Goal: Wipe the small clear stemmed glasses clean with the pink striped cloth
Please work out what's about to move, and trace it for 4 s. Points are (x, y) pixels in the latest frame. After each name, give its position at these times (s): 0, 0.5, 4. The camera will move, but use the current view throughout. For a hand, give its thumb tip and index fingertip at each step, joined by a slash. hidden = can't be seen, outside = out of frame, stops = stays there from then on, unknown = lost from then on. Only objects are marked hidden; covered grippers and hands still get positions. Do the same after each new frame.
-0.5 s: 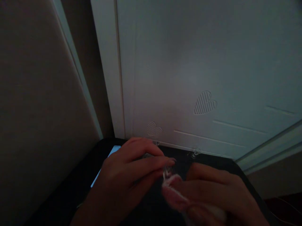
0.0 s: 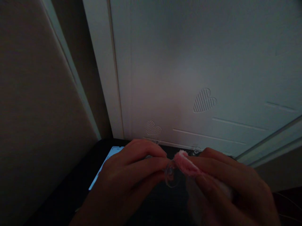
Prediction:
small clear stemmed glass: (166, 171) (154, 166) (162, 190)
pink and white striped cloth: (198, 182) (215, 186) (213, 210)
left hand: (163, 170)/(173, 170) (160, 164)/(166, 163) (178, 193)/(174, 203)
right hand: (198, 181)/(184, 164) (220, 179)/(203, 162) (215, 217)/(189, 182)

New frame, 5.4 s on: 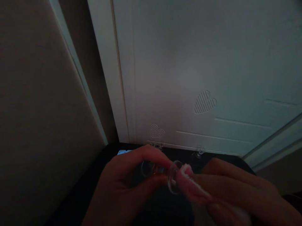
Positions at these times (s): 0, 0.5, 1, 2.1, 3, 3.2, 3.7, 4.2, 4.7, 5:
small clear stemmed glass: (160, 171) (154, 175) (164, 172) (171, 187) (166, 181) (174, 176) (175, 167) (169, 153) (160, 158) (158, 159)
pink and white striped cloth: hidden hidden (208, 183) (194, 188) (189, 188) (195, 186) (193, 183) (194, 178) (196, 178) (196, 177)
left hand: (182, 166)/(181, 162) (179, 179)/(175, 175) (176, 169)/(173, 169) (169, 159)/(165, 166) (169, 156)/(166, 153) (171, 171)/(173, 159) (172, 184)/(168, 163) (165, 161)/(163, 149) (153, 142)/(158, 141) (155, 140)/(164, 144)

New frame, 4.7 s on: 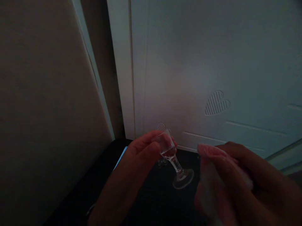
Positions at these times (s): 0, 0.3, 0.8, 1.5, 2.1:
small clear stemmed glass: (172, 157) (170, 157) (172, 164) (168, 155) (168, 139)
pink and white striped cloth: (215, 182) (215, 182) (207, 180) (189, 189) (208, 183)
left hand: (164, 139)/(170, 138) (167, 137)/(177, 142) (179, 142)/(182, 153) (174, 138)/(177, 136) (169, 140)/(176, 126)
right hand: (212, 159)/(206, 162) (210, 162)/(203, 165) (205, 170)/(190, 155) (183, 193)/(172, 183) (203, 170)/(187, 159)

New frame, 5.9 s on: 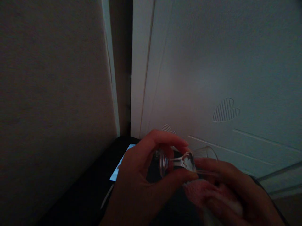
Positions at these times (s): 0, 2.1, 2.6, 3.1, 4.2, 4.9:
small clear stemmed glass: (188, 163) (176, 164) (176, 163) (180, 164) (171, 156) (172, 155)
pink and white striped cloth: (208, 198) hidden hidden (201, 187) (202, 188) (196, 183)
left hand: (191, 170)/(186, 149) (182, 147)/(184, 155) (181, 147)/(185, 158) (189, 161)/(192, 166) (182, 156)/(177, 156) (175, 154)/(177, 150)

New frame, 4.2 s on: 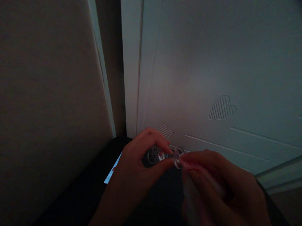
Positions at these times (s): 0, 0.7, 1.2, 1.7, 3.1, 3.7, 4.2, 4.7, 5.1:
small clear stemmed glass: (165, 156) (166, 155) (164, 146) (173, 153) (185, 167) (188, 176) (183, 163) (183, 159) (183, 162)
pink and white striped cloth: (197, 190) (192, 185) (191, 189) (211, 196) (211, 200) (217, 205) (206, 199) stops
left hand: (177, 157)/(171, 156) (169, 154)/(171, 150) (179, 155)/(167, 142) (185, 159)/(177, 126) (184, 167)/(186, 162) (202, 190)/(191, 173) (195, 175)/(188, 156) (185, 162)/(186, 162) (191, 170)/(185, 153)
right hand: (190, 172)/(184, 168) (186, 160)/(184, 164) (185, 171)/(183, 176) (206, 173)/(205, 173) (215, 180)/(216, 179) (210, 194)/(216, 190) (205, 171)/(208, 172) unknown

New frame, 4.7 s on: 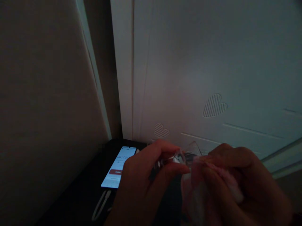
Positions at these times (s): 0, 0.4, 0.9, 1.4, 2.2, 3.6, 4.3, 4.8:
small clear stemmed glass: (180, 158) (180, 161) (175, 158) (179, 158) (187, 158) (180, 159) (188, 151) (176, 148)
pink and white striped cloth: (203, 195) (202, 195) (199, 192) (203, 190) (214, 189) (191, 182) (198, 188) (208, 190)
left hand: (182, 160)/(183, 161) (189, 168)/(182, 152) (181, 161)/(181, 163) (186, 162)/(177, 155) (189, 162)/(183, 181) (184, 168)/(181, 170) (178, 171)/(180, 150) (160, 154)/(167, 137)

